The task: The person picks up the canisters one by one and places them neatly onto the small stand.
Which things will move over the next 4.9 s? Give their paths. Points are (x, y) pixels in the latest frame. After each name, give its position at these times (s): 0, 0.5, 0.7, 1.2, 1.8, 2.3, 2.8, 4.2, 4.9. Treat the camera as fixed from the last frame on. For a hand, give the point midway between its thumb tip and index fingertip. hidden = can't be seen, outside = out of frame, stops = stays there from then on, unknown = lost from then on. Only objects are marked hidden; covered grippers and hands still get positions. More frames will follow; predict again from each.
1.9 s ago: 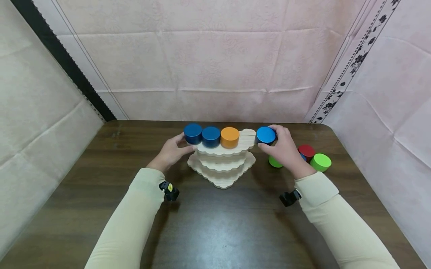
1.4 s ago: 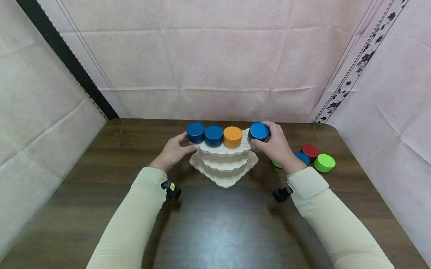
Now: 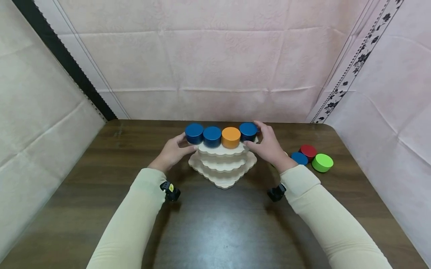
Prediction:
green canister: (323, 163) (323, 163) (323, 163) (323, 163) (323, 163) (323, 162) (323, 162) (325, 155) (304, 157)
right hand: (248, 131) (262, 141) (272, 145) (299, 148) (316, 153) (320, 156) (322, 161) (322, 154) (301, 156)

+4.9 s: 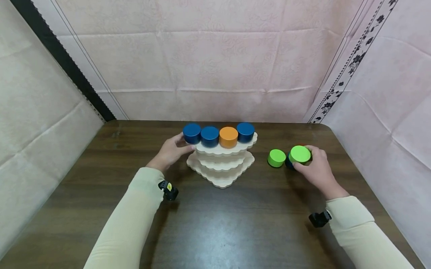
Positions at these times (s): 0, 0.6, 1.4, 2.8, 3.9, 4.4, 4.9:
green canister: (300, 155) (275, 157) (254, 158) (246, 159) (241, 157) stops
right hand: (298, 156) (273, 157) (252, 158) (245, 158) (240, 156) stops

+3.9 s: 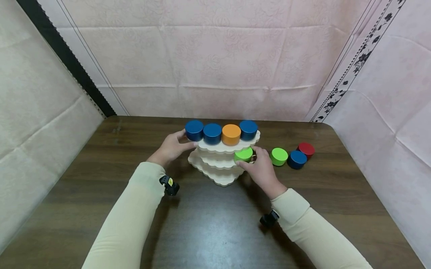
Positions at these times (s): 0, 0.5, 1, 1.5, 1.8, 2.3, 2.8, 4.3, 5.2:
green canister: (279, 156) (279, 156) (279, 156) (279, 156) (279, 156) (278, 156) (278, 156) (274, 157) (270, 160)
right hand: (242, 155) (241, 154) (241, 153) (251, 156) (263, 157) (276, 156) (276, 156) (274, 157) (269, 159)

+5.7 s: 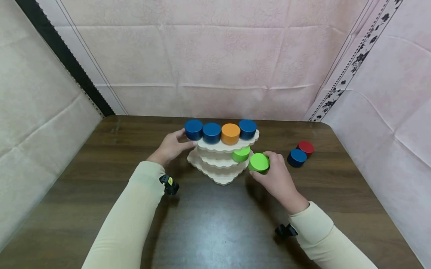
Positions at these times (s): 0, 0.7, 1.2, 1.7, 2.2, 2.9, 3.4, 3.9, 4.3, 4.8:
green canister: (259, 163) (239, 167) (227, 166) (222, 164) (221, 163) (217, 159) stops
right hand: (257, 164) (236, 168) (224, 167) (219, 165) (217, 164) (218, 162) (219, 161) (219, 161) (228, 162) (254, 161)

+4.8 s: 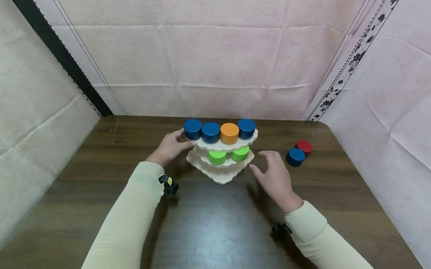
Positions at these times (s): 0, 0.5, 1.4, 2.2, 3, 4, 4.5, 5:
blue canister: (295, 157) (295, 157) (296, 156) (296, 156) (293, 157) (269, 159) (256, 160) (252, 160)
right hand: (253, 160) (278, 156) (297, 152) (296, 156) (292, 156) (267, 159) (256, 160) (250, 160)

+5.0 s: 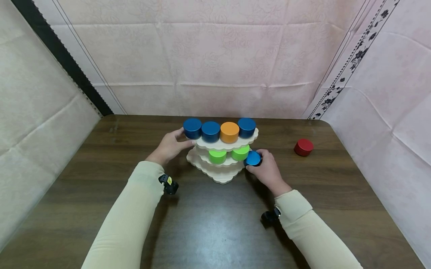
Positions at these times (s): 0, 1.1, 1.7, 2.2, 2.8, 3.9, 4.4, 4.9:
right hand: (251, 159) (242, 159) (245, 158) (263, 155) (289, 146) (303, 146) stops

